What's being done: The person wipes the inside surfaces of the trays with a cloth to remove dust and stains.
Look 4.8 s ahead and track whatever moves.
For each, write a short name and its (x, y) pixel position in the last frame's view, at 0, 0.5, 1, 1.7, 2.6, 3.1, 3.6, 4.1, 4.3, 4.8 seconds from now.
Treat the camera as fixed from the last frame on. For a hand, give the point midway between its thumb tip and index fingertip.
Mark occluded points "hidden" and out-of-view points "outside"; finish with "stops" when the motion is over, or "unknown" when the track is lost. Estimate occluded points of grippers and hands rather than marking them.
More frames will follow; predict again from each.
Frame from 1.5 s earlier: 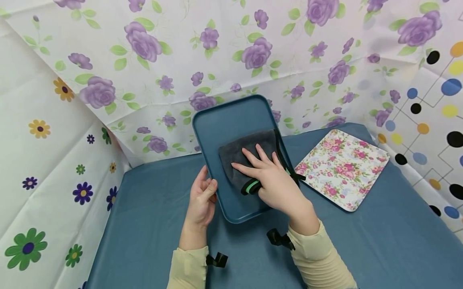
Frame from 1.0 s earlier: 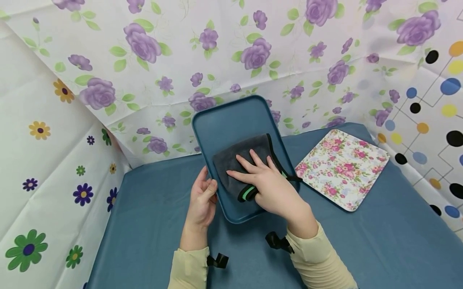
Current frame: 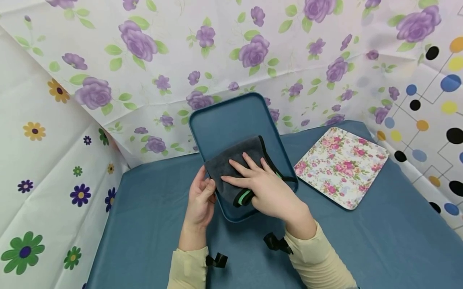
teal plastic tray: (242, 157) (241, 156) (240, 155) (236, 151) (234, 148) (233, 148) stops
dark gray cloth with green trim: (238, 167) (244, 164) (249, 162) (252, 160) (236, 173) (237, 172) (248, 167) (253, 166) (252, 166) (241, 175)
left hand: (210, 167) (210, 167) (209, 167) (206, 163) (205, 162) stops
right hand: (239, 182) (247, 179) (252, 175) (254, 172) (238, 185) (240, 185) (251, 179) (254, 177) (252, 178) (242, 187)

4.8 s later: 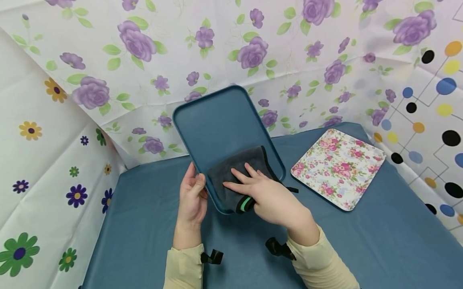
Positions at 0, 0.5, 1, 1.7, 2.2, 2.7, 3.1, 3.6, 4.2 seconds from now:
dark gray cloth with green trim: (239, 176) (236, 181) (241, 179) (256, 172) (251, 175) (241, 186) (242, 184) (255, 179) (258, 177)
right hand: (240, 188) (236, 194) (243, 193) (255, 185) (249, 190) (241, 200) (243, 200) (254, 191) (257, 190)

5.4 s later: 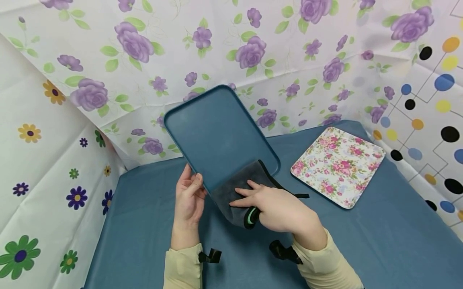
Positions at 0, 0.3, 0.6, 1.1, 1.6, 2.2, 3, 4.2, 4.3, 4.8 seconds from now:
teal plastic tray: (221, 147) (222, 147) (221, 146) (222, 146) (221, 147) (227, 169) (223, 203) stops
dark gray cloth with green trim: (242, 190) (249, 187) (259, 181) (263, 179) (266, 179) (274, 167) (311, 175) (301, 179) stops
left hand: (197, 163) (197, 163) (197, 163) (198, 163) (198, 163) (195, 174) (191, 203) (188, 206) (187, 208) (185, 209)
right hand: (246, 203) (252, 200) (261, 191) (266, 189) (268, 187) (282, 162) (319, 169) (311, 175) stops

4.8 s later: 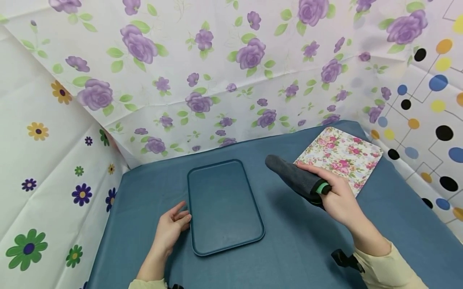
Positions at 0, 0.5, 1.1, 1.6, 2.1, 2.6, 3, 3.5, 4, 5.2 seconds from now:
white floral tray: (338, 163) (338, 163) (338, 163) (338, 163) (338, 163) (338, 163) (340, 163) (328, 169) (322, 171) (321, 189)
dark gray cloth with green trim: (297, 179) (295, 180) (295, 181) (313, 177) (345, 173) (360, 171) (359, 169) (360, 168) (361, 166) (354, 164)
left hand: (186, 206) (187, 205) (182, 201) (199, 185) (253, 172) (285, 160) (288, 161) (284, 166) (280, 168) (291, 175)
right hand: (307, 175) (306, 175) (306, 176) (325, 173) (357, 170) (374, 170) (373, 167) (375, 167) (375, 165) (370, 163)

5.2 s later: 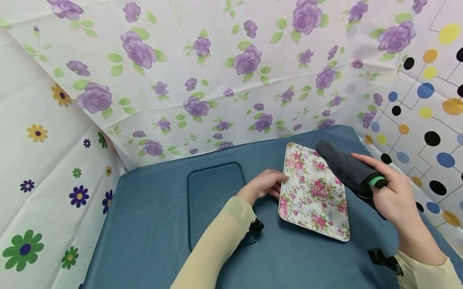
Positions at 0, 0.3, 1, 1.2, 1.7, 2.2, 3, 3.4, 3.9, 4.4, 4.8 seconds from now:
white floral tray: (313, 192) (314, 195) (276, 181) (270, 179) (270, 172) (274, 167) stops
dark gray cloth with green trim: (347, 168) (346, 166) (278, 148) (269, 143) (267, 150) (268, 146) (274, 145) (282, 143) (283, 144) (278, 145) (267, 149)
left hand: (286, 178) (284, 178) (249, 176) stops
right hand: (361, 167) (360, 165) (291, 148) (278, 148) (264, 163) (264, 161) (269, 160) (278, 156) (279, 155) (274, 158) (265, 164)

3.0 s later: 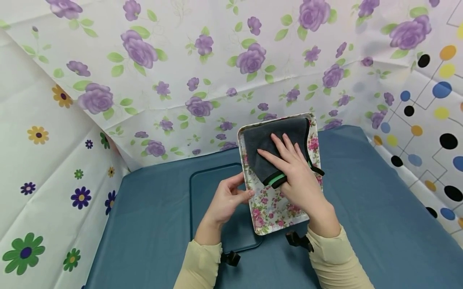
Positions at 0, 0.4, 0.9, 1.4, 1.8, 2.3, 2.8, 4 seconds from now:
dark gray cloth with green trim: (279, 147) (287, 145) (288, 146) (282, 147) (271, 152) (270, 152) (282, 148) (264, 157)
left hand: (251, 179) (250, 178) (251, 178) (251, 178) (250, 176) (248, 176) (246, 176) (243, 173)
right hand: (273, 162) (283, 158) (284, 158) (278, 161) (269, 167) (269, 168) (280, 162) (260, 174)

